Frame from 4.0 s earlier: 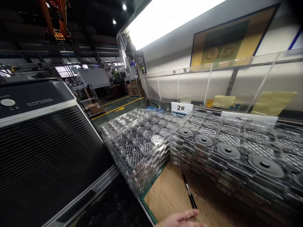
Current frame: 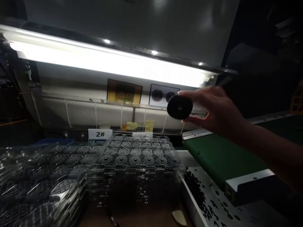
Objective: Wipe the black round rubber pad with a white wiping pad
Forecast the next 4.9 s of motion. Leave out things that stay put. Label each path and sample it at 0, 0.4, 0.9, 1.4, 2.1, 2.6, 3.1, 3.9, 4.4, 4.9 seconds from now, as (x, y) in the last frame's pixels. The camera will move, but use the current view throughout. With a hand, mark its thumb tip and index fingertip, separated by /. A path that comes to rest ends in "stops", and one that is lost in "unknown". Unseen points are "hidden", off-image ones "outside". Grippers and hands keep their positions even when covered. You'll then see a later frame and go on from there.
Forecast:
black round rubber pad: (180, 107) outside outside outside outside outside outside outside outside outside
right hand: (184, 122)/(179, 100) outside outside outside outside outside outside outside outside outside

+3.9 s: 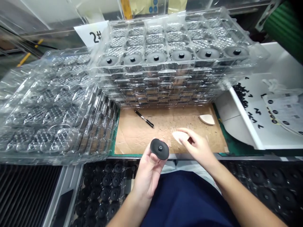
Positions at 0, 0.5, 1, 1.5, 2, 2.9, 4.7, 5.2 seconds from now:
black round rubber pad: (160, 149) (160, 156) (167, 152) (159, 144) (162, 147) (152, 151) (157, 162) hidden
white wedge-shaped wiping pad: (179, 137) (160, 165) (185, 152) (174, 147) (177, 139) (179, 166) (172, 145) (164, 154)
left hand: (155, 152)/(157, 140) (161, 161)/(162, 142) (164, 165)/(162, 140) (157, 147)/(155, 136) (158, 152)/(159, 139) (148, 152)/(146, 134) (146, 166)/(157, 147) unknown
right hand: (178, 140)/(174, 134) (166, 160)/(154, 153) (184, 163)/(174, 156) (177, 147)/(169, 144) (177, 143)/(169, 137) (176, 160)/(168, 159) (174, 141)/(168, 139) (170, 157)/(153, 159)

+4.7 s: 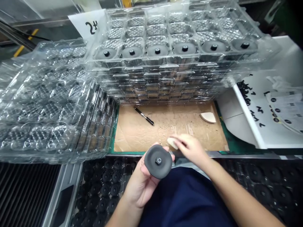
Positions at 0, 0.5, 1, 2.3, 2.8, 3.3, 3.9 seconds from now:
black round rubber pad: (158, 161) hidden hidden (166, 175) (168, 166) (169, 160) (177, 182)
white wedge-shaped wiping pad: (173, 143) (165, 154) (144, 165) (155, 168) (182, 132) stops
right hand: (174, 139)/(169, 137) (172, 158)/(154, 159) (170, 151)/(152, 153) (172, 166)/(154, 169) (181, 129)/(175, 128) (198, 135)/(192, 134) (189, 189)/(182, 177)

